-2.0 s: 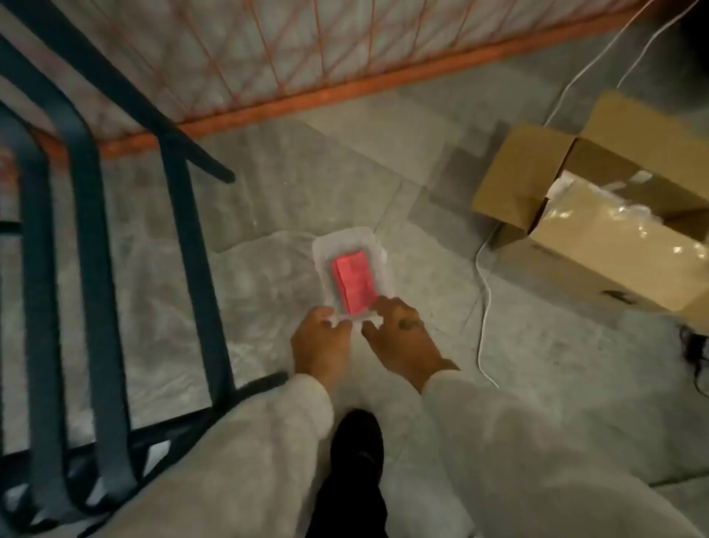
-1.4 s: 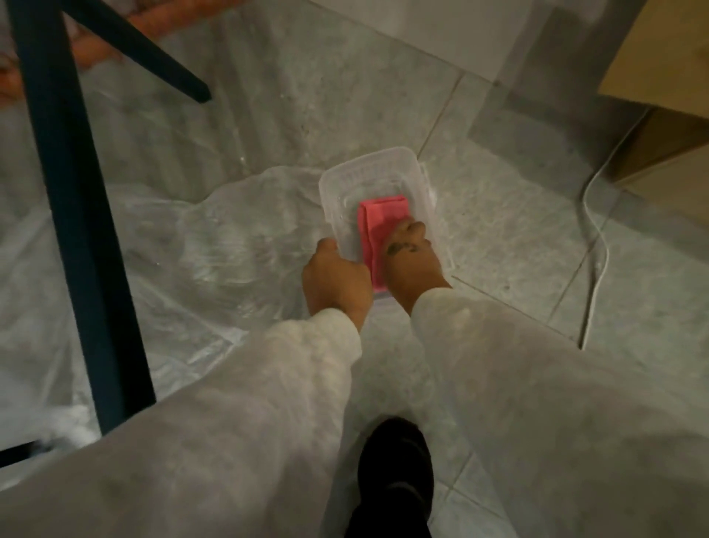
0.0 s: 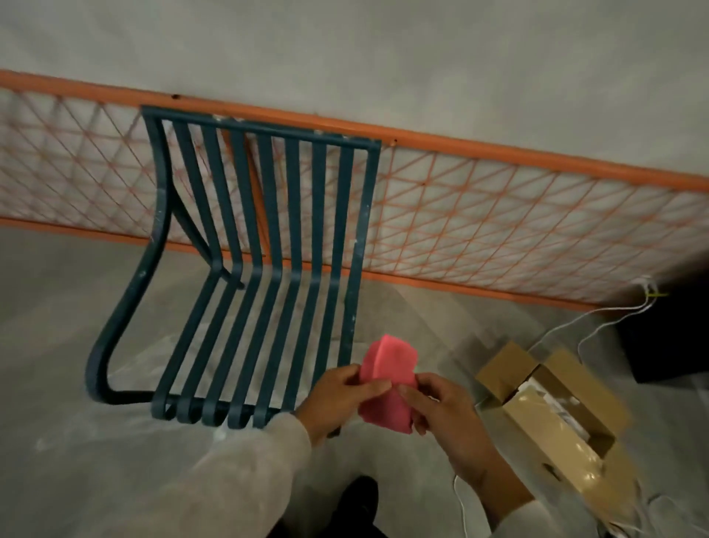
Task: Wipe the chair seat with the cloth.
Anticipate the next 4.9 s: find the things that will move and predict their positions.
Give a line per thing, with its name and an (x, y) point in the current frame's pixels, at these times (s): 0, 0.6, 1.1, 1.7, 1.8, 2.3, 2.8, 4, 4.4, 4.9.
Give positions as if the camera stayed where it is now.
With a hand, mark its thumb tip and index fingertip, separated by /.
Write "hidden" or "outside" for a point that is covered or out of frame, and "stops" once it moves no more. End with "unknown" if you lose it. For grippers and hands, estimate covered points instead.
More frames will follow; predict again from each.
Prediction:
pink cloth: (389, 383) (342, 416) (391, 381) (353, 342) (351, 356) (344, 384) (348, 368) (337, 351) (357, 305) (352, 332)
left hand: (392, 383)/(387, 375) (343, 421)/(358, 392) (360, 368)/(352, 359) (340, 394)/(332, 376) (339, 394)/(333, 375) (339, 396)/(334, 380) (343, 390)/(335, 374) (346, 378)/(337, 367) (347, 364)/(333, 348) (346, 364)/(337, 347)
right hand: (400, 386)/(399, 391) (330, 386)/(346, 382) (379, 361)/(376, 355) (347, 350)/(350, 342) (348, 363)/(349, 352) (352, 391)/(346, 377) (346, 371)/(348, 371) (344, 353)/(339, 341) (356, 310)/(356, 301) (359, 334)/(348, 320)

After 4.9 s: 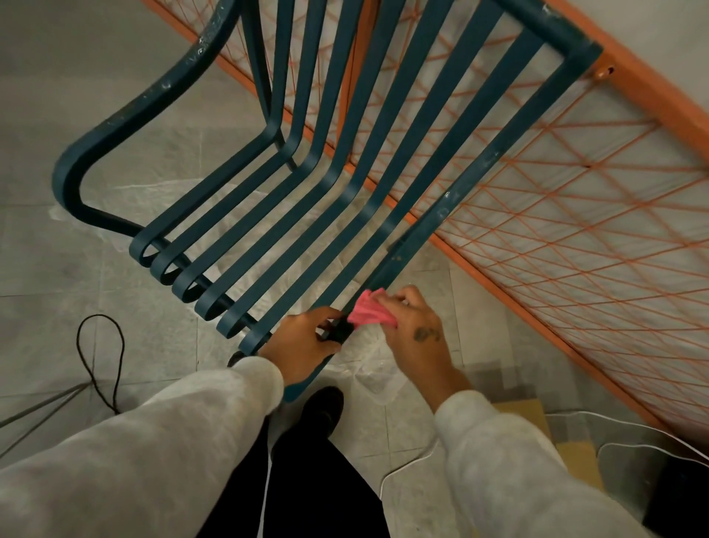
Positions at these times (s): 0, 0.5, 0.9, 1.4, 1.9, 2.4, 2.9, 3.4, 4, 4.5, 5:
pink cloth: (371, 310) (376, 327) (423, 277) (387, 281) (384, 282) (384, 289) (411, 286) (400, 234) (394, 248) (381, 271) (361, 315)
left hand: (340, 344)/(343, 316) (342, 344)/(345, 315) (373, 306)/(373, 277) (375, 296)/(377, 277) (377, 298)/(378, 277) (376, 298)/(378, 279) (374, 297)/(380, 266) (366, 306)/(367, 273) (357, 317)/(356, 307) (333, 340)/(335, 328) (313, 365)/(326, 341)
right hand: (377, 318)/(375, 292) (371, 329)/(372, 317) (417, 272)/(424, 261) (391, 302)/(393, 269) (390, 298)/(387, 268) (391, 301)/(383, 276) (405, 272)/(403, 264) (419, 244)/(400, 223) (414, 250)/(398, 232) (402, 275)/(376, 255) (389, 338)/(352, 302)

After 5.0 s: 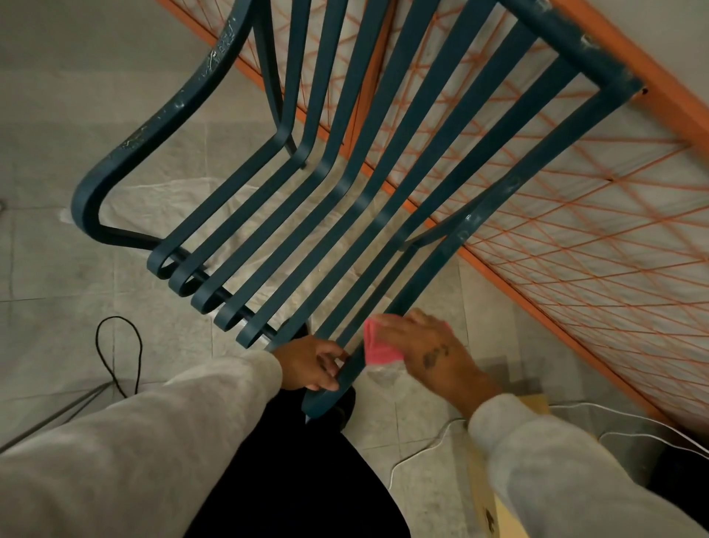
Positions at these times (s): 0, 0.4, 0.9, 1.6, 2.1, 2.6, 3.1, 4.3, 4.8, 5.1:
pink cloth: (382, 341) (362, 375) (386, 347) (477, 220) (473, 227) (458, 234) (419, 257) (459, 274) (508, 228) (515, 229)
left hand: (338, 391)/(349, 364) (337, 391)/(348, 364) (361, 364)/(368, 337) (420, 281)/(425, 261) (423, 279)/(427, 261) (418, 279)/(420, 271) (416, 277)/(411, 283) (465, 240)/(483, 215) (455, 235)/(479, 209) (455, 237)/(477, 207)
right hand: (410, 362)/(374, 329) (383, 410)/(350, 377) (398, 388)/(377, 355) (485, 248)/(489, 207) (492, 253)/(478, 209) (461, 259)/(449, 222) (426, 271)/(433, 257) (458, 262)/(447, 264) (510, 212)/(503, 208) (516, 213)/(510, 205)

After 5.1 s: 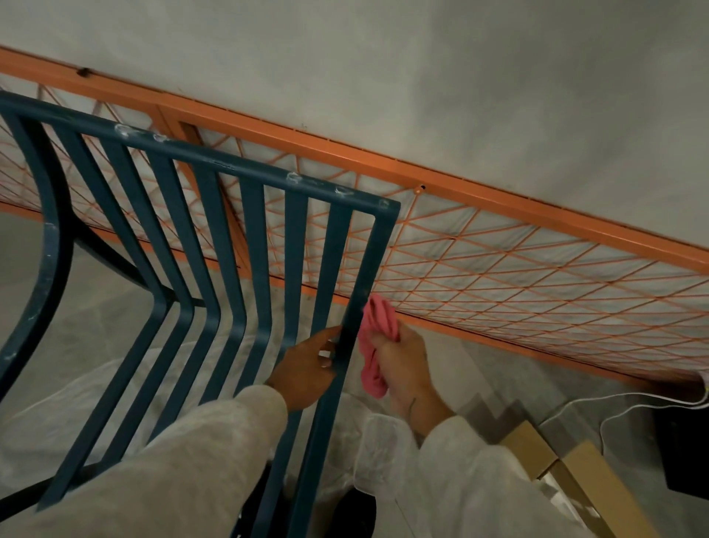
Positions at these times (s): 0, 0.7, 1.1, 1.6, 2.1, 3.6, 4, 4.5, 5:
pink cloth: (377, 342) (351, 338) (374, 287) (371, 285) (377, 337) (406, 210) (386, 216) (364, 293) (340, 268)
left hand: (333, 366)/(343, 326) (336, 379)/(344, 346) (336, 380)/(339, 340) (345, 332)/(347, 295) (358, 314)/(369, 279) (361, 277)/(372, 242) (323, 258)/(328, 227) (308, 268)/(327, 215) (303, 267)/(331, 222)
right hand: (371, 328)/(363, 321) (373, 355)/(346, 333) (398, 299)/(366, 267) (393, 300)/(364, 278) (388, 335)/(362, 320) (406, 208)/(395, 181) (407, 238)/(388, 203) (363, 282)/(353, 281) (343, 253)/(336, 248)

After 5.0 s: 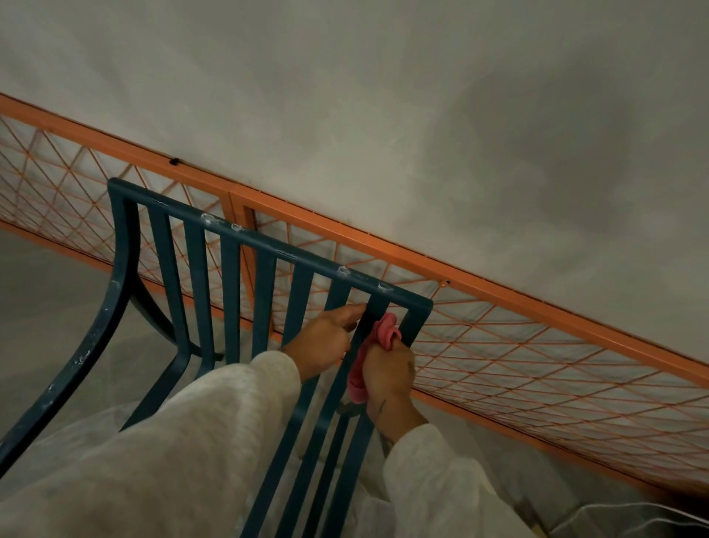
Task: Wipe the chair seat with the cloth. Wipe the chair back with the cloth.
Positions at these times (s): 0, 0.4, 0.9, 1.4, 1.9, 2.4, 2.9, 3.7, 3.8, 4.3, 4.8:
pink cloth: (373, 353) (376, 356) (425, 282) (403, 308) (418, 311) (441, 352) (368, 358) (347, 264) (319, 256) (333, 266) (378, 290)
left hand: (340, 349)/(367, 308) (348, 344)/(365, 303) (316, 277)/(321, 252) (310, 255)/(318, 258) (308, 255)/(317, 258) (267, 320)/(276, 293) (202, 266)/(218, 230) (212, 226)/(227, 220) (214, 225)/(226, 221) (218, 226)/(230, 219) (220, 224)/(229, 221)
right hand: (378, 339)/(371, 334) (372, 344)/(364, 340) (423, 288)/(421, 270) (411, 337)/(403, 298) (427, 342)/(423, 302) (432, 333)/(438, 307) (359, 345)/(370, 318) (347, 280)/(364, 256) (317, 276)/(334, 245) (330, 288)/(345, 249) (379, 313)/(394, 277)

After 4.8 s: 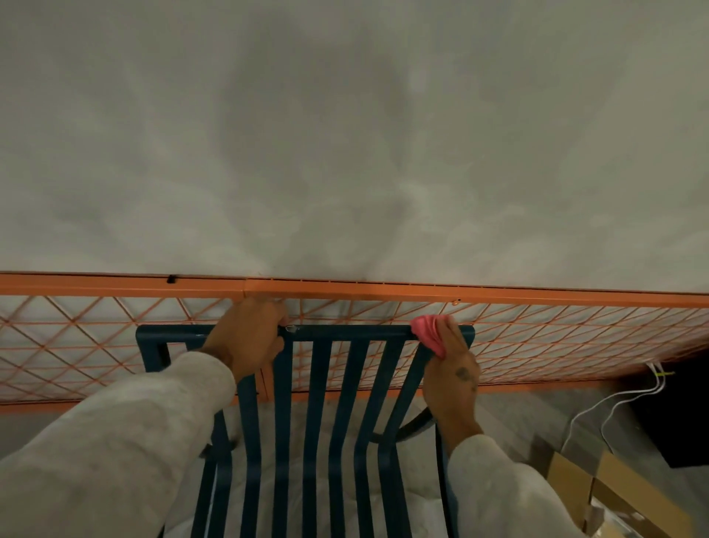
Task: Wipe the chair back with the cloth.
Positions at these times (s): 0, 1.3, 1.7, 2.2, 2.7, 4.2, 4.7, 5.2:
pink cloth: (429, 334) (385, 350) (361, 346) (375, 317) (417, 320) (302, 352) (233, 344) (230, 336)
left hand: (280, 333)/(286, 327) (277, 329)/(286, 322) (277, 331)/(284, 324) (277, 331)/(284, 321) (256, 338)/(262, 320) (214, 328)/(218, 325) (206, 328)/(210, 329) (205, 326)/(206, 333)
right hand: (438, 353)/(438, 319) (406, 393)/(381, 344) (381, 377)/(357, 340) (386, 329)/(379, 312) (430, 328)/(424, 317) (328, 385)/(297, 354) (255, 358)/(231, 320) (248, 350)/(229, 317)

